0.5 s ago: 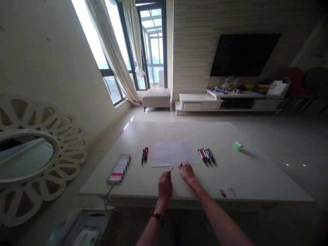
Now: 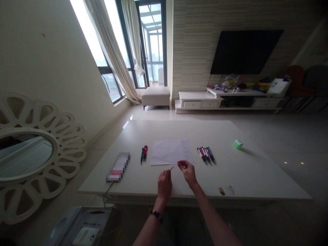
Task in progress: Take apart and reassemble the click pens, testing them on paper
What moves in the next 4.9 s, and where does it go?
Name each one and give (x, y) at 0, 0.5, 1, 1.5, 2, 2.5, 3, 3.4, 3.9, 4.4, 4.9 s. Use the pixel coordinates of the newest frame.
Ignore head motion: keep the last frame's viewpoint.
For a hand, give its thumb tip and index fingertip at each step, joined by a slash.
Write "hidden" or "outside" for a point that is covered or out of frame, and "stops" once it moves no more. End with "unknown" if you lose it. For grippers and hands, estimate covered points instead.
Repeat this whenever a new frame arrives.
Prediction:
blue click pen: (170, 170) (170, 170) (170, 170) (171, 170) (171, 170) (171, 171) (172, 172) (173, 172) stops
right hand: (178, 164)/(178, 163) (176, 165)/(175, 165) (180, 163)/(182, 164) (182, 161)/(182, 165) (181, 161)/(180, 163) (180, 162)/(180, 163) (176, 170)/(176, 170) (177, 168)/(180, 176) stops

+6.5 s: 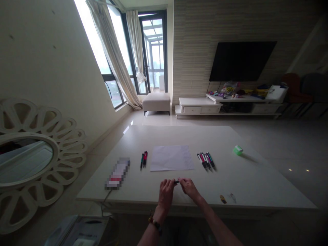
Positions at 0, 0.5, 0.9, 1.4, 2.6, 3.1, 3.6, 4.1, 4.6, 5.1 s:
blue click pen: (176, 182) (179, 176) (195, 153) (191, 140) (192, 144) (190, 144) (191, 143) (182, 143) (195, 157) (199, 160)
left hand: (175, 185)/(176, 183) (178, 168)/(182, 171) (175, 160)/(178, 163) (171, 148)/(172, 149) (173, 150)/(174, 150) (173, 150)/(174, 150) (172, 150)/(174, 150) (172, 150)/(173, 148) (149, 169)/(148, 166) (144, 165)/(141, 169)
right hand: (178, 177)/(182, 186) (181, 183)/(179, 178) (198, 148)/(196, 150) (196, 135)/(194, 140) (185, 143)/(184, 144) (184, 144)/(184, 146) (185, 143)/(184, 144) (179, 143)/(182, 138) (196, 159)/(195, 153) (204, 176)/(203, 174)

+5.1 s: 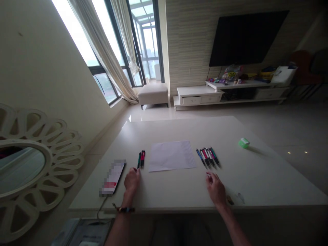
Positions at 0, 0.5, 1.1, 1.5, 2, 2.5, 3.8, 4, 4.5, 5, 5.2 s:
green click pen: (139, 161) (168, 171) (175, 178) (175, 178) (175, 177) (174, 177) (170, 176) stops
thin pen ink refill: hidden hidden hidden hidden hidden hidden (177, 175) (174, 176) (173, 173) stops
left hand: (140, 168)/(138, 172) (172, 188)/(174, 189) (173, 182)/(173, 182) (171, 182)/(172, 185) (171, 181)/(172, 183) (171, 182)/(172, 182) (171, 181)/(172, 178) (173, 181)/(173, 180) (170, 180)/(172, 181) stops
right hand: (208, 176)/(206, 173) (173, 185)/(170, 184) (180, 175)/(181, 185) (178, 175)/(181, 184) (179, 176)/(179, 179) (178, 177)/(179, 178) (185, 172)/(187, 167) (180, 174)/(182, 168) (184, 166)/(185, 160) (175, 171)/(174, 173) (173, 170)/(172, 173)

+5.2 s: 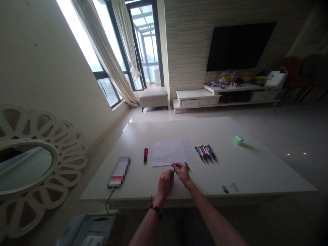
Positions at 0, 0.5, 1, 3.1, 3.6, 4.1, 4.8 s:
green click pen: (172, 172) (172, 173) (175, 165) (172, 166) (172, 167) (173, 167) (174, 170)
thin pen ink refill: (173, 167) (174, 166) (178, 161) (180, 162) (183, 158) (178, 163) (177, 166)
left hand: (171, 174)/(172, 176) (172, 174)/(172, 177) (178, 165)/(177, 168) (170, 171)/(172, 166) (171, 171)/(172, 167) (172, 172)/(173, 168) (174, 172)/(175, 171)
right hand: (174, 163)/(172, 166) (191, 161)/(190, 165) (199, 166)/(197, 169) (180, 168)/(181, 167) (180, 158)/(179, 161) (177, 161)/(176, 163) (184, 163)/(183, 162)

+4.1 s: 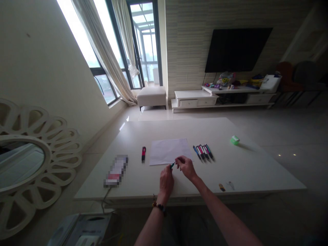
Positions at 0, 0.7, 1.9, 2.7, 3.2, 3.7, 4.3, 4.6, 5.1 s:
black pen grip tip: (185, 165) (185, 165) hidden hidden (184, 163) (184, 157) (178, 163) hidden hidden
left hand: (171, 170)/(172, 166) (173, 171)/(174, 170) (174, 171)/(175, 174) stops
right hand: (175, 160)/(175, 162) (182, 162)/(181, 161) (181, 159)/(180, 158) (182, 162)/(179, 159) (184, 164)/(188, 164) (184, 157)/(184, 160) (178, 164)/(178, 167) stops

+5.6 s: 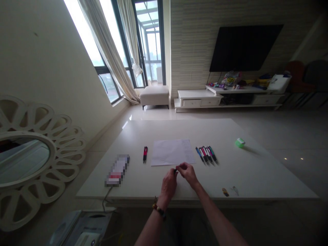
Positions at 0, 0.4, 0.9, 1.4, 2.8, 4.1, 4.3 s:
green click pen: (175, 171) (175, 171) (176, 171) (176, 170) (190, 162) (198, 151) (194, 146)
left hand: (176, 173)/(176, 174) (176, 173)/(176, 174) (176, 174)/(177, 175) (176, 174)/(176, 175) (180, 170)/(184, 169) (166, 169)/(168, 164) (166, 169)/(167, 164)
right hand: (177, 167)/(177, 168) (177, 168)/(177, 168) (178, 168)/(178, 168) (178, 168)/(177, 168) (194, 157)/(190, 158) (201, 141)/(198, 147) (193, 138)/(190, 143)

